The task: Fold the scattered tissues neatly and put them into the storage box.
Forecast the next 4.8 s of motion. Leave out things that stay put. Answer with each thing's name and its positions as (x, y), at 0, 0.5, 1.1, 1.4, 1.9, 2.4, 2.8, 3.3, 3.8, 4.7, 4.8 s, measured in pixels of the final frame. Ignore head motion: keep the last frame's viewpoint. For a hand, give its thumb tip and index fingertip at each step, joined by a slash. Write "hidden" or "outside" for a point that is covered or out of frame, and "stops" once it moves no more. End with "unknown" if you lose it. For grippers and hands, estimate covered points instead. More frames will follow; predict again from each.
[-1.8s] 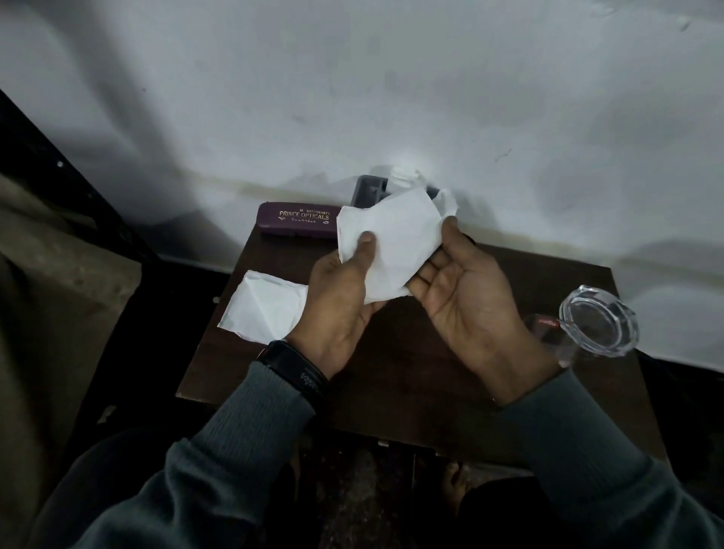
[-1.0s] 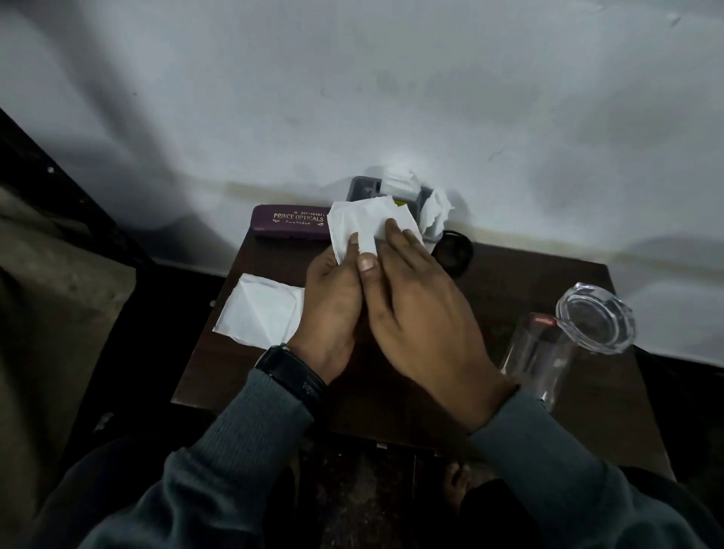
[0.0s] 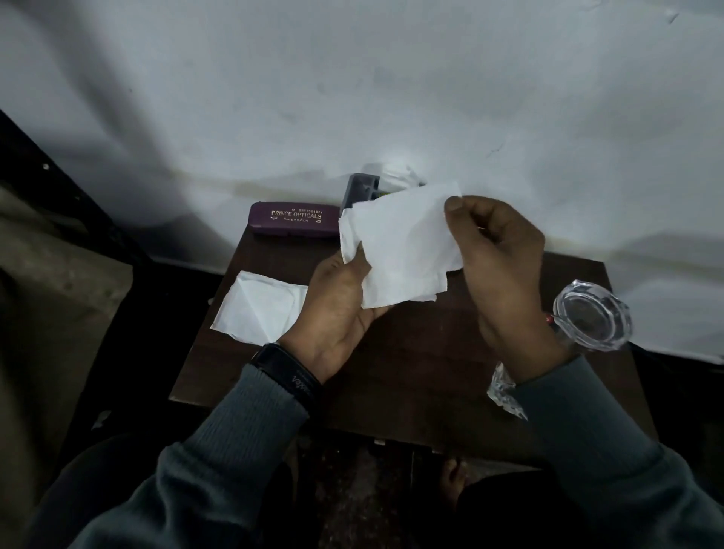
white tissue stack: (402, 245) (391, 240) (387, 253) (392, 250) (396, 250) (404, 262) (393, 254) (385, 188) (368, 174) (357, 195) (357, 195)
white tissue stack: (259, 309) (259, 309) (259, 309) (259, 309) (259, 309) (259, 309) (259, 309) (259, 309) (259, 309) (277, 315) (278, 315)
left hand: (375, 245)/(397, 235) (363, 238)/(382, 235) (355, 216)/(393, 223) (391, 254)/(391, 234) (388, 252)/(387, 235) (337, 220)/(372, 231) (377, 244)/(363, 224) (341, 235)/(321, 220) (286, 223)/(268, 211) (229, 210)/(224, 197) (228, 211)/(224, 196)
right hand: (453, 201)/(450, 202) (433, 209)/(423, 199) (425, 219)/(424, 223) (405, 247)/(402, 246) (423, 257)/(420, 236) (447, 275)/(424, 246) (427, 224)/(418, 221) (397, 177)/(404, 157) (384, 165)/(376, 125) (264, 311)/(290, 281) (266, 313)/(285, 294)

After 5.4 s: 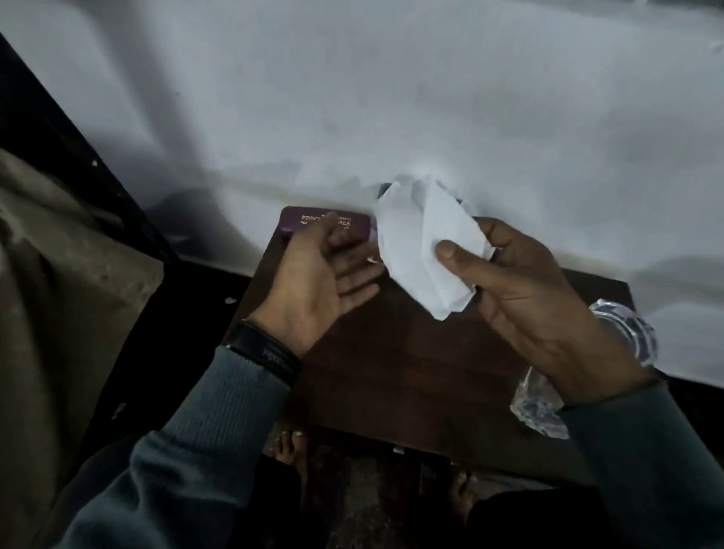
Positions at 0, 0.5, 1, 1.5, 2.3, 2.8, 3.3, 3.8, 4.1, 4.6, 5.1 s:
white tissue stack: (430, 247) (430, 277) (428, 280) (432, 282) (430, 263) (440, 306) (459, 289) (450, 275) (439, 270) (450, 253) (437, 216)
left hand: (341, 216)/(368, 239) (417, 224)/(443, 236) (417, 229)/(443, 239) (408, 262)/(436, 248) (439, 250)/(435, 235) (450, 291)/(459, 238) (427, 283)/(443, 235) (458, 261)/(443, 251) (441, 268)/(432, 251) (424, 255)/(410, 232) (361, 220)/(343, 209)
right hand: (443, 252)/(441, 231) (462, 255)/(453, 237) (459, 266)/(453, 257) (472, 260)/(466, 250) (478, 257)/(467, 247) (467, 294)/(449, 271) (484, 287)/(482, 266) (479, 277)/(474, 259) (479, 283)/(465, 246) (478, 250)/(478, 239) (451, 194)/(432, 195)

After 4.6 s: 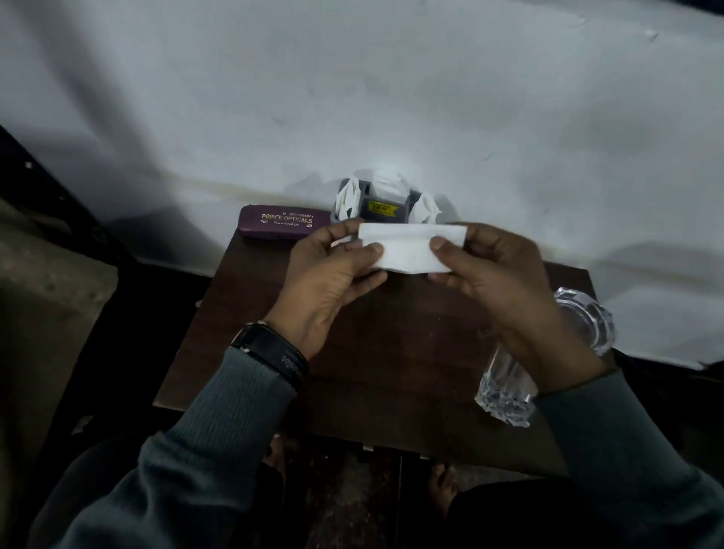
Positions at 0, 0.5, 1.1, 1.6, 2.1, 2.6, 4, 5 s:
white tissue stack: (411, 248) (394, 210) (376, 215) (386, 211) (378, 232) stops
left hand: (382, 251)/(369, 228) (317, 216)/(300, 206) (309, 216)/(296, 206) (311, 217)/(299, 205) (313, 218)/(302, 205) (314, 221)/(306, 208) (326, 224)/(322, 214) (330, 225)/(330, 216)
right hand: (435, 244)/(434, 232) (406, 188)/(389, 189) (401, 196)/(375, 198) (405, 187)/(397, 192) (390, 221)/(374, 223) (399, 202)/(380, 208) (372, 235)/(360, 212) (387, 233)/(366, 212)

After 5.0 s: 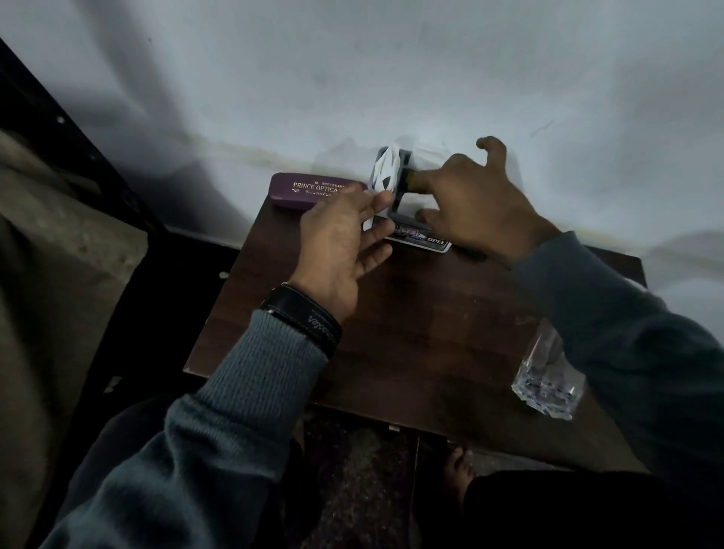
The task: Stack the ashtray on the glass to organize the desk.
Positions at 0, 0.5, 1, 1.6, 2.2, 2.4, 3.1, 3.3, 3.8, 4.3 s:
clear drinking glass: (551, 370) (551, 370) (551, 370) (563, 357) (552, 333) (538, 322) (560, 258) (574, 252) (620, 233) (608, 241)
clear glass ashtray: hidden (638, 316) (638, 316) (635, 309) (612, 251) (594, 255) (694, 265) stops
left hand: (371, 194)/(370, 184) (391, 189)/(383, 176) (568, 307)/(549, 287) (628, 389)/(549, 283) (600, 367)/(546, 255) (583, 355)/(533, 247) (593, 295)/(536, 191) (609, 306)/(540, 193) (554, 270)/(513, 215) (551, 267)/(512, 217)
right hand: (427, 207)/(405, 183) (600, 175)/(604, 144) (676, 261)/(669, 242) (599, 344)/(639, 272) (565, 281)/(626, 221) (549, 284)/(606, 227) (570, 282)/(572, 252) (585, 273)/(601, 234) (604, 241)/(646, 215) (588, 250)/(633, 226)

